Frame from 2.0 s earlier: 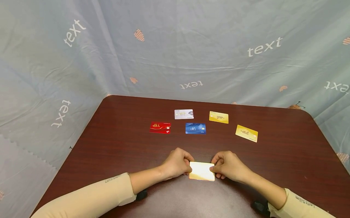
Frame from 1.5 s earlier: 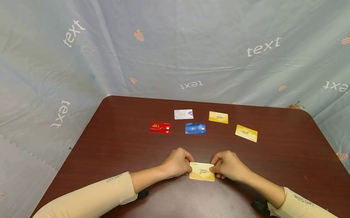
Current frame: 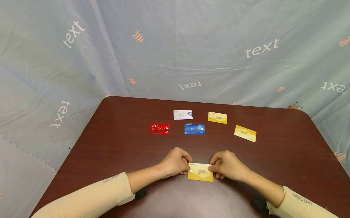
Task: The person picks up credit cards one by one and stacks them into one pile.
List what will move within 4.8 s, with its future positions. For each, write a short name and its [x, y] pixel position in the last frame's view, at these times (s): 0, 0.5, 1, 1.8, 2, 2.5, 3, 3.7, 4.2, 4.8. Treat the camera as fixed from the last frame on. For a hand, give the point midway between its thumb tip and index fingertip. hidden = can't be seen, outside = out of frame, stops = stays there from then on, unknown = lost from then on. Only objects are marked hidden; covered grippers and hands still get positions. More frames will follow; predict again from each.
left hand: [183, 166] [179, 151] [177, 137] [176, 121] [177, 121] [180, 125] [179, 127] stops
right hand: [201, 167] [205, 157] [208, 142] [202, 125] [200, 124] [197, 124] stops

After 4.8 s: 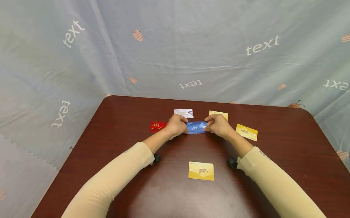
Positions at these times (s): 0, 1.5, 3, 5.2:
blue VIP card: [196, 127] [201, 137] [204, 158] [202, 171]
left hand: [181, 127] [185, 133] [186, 152] unknown
right hand: [196, 126] [202, 132] [205, 154] [203, 167]

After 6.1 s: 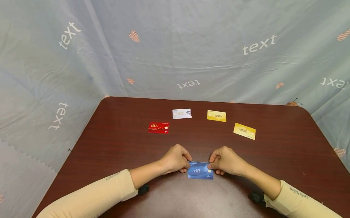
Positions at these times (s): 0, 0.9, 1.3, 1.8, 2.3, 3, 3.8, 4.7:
left hand: [183, 165] [176, 143] [169, 131] [152, 123] [141, 121] [143, 124] [145, 126] [145, 127]
right hand: [201, 166] [196, 149] [187, 139] [176, 127] [167, 125] [160, 127] stops

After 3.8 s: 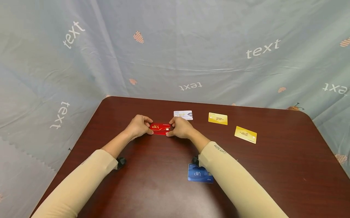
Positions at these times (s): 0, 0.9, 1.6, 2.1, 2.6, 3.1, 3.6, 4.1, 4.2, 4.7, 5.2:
red VIP card: [160, 129] [159, 129] [161, 130] [165, 134] [171, 138] [178, 142] [185, 147] [192, 153] [194, 155] [199, 162] [201, 168]
left hand: [146, 127] [146, 128] [146, 127] [150, 130] [156, 134] [162, 137] [169, 141] [175, 147] [177, 148] [182, 155] [184, 161]
right hand: [161, 129] [161, 129] [164, 127] [168, 130] [174, 134] [181, 138] [188, 143] [195, 148] [196, 150] [200, 157] [202, 162]

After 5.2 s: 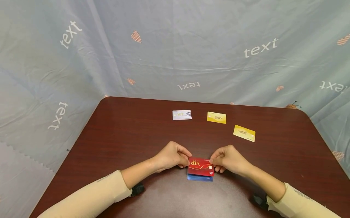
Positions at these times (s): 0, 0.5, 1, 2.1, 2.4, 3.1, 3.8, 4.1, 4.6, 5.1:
left hand: [183, 160] [183, 165] [183, 165] [181, 165] [184, 163] [197, 138] [214, 115] [220, 112] [226, 113] [228, 120]
right hand: [202, 161] [202, 165] [202, 166] [202, 167] [203, 165] [222, 149] [244, 135] [247, 133] [250, 129] [247, 131]

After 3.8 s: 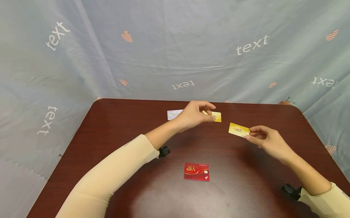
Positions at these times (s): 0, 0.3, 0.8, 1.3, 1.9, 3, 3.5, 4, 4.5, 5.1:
yellow VIP card: [240, 130] [240, 130] [240, 130] [240, 130] [241, 130] [241, 130] [239, 131] [238, 131] [236, 130] [231, 132]
left hand: [208, 114] [214, 111] [221, 112] [223, 118] [225, 125] [225, 127] [223, 127] [223, 125] [219, 125] [215, 127]
right hand: [239, 133] [242, 131] [245, 127] [242, 129] [240, 131] [239, 133] [238, 132] [238, 131] [236, 130] [232, 130]

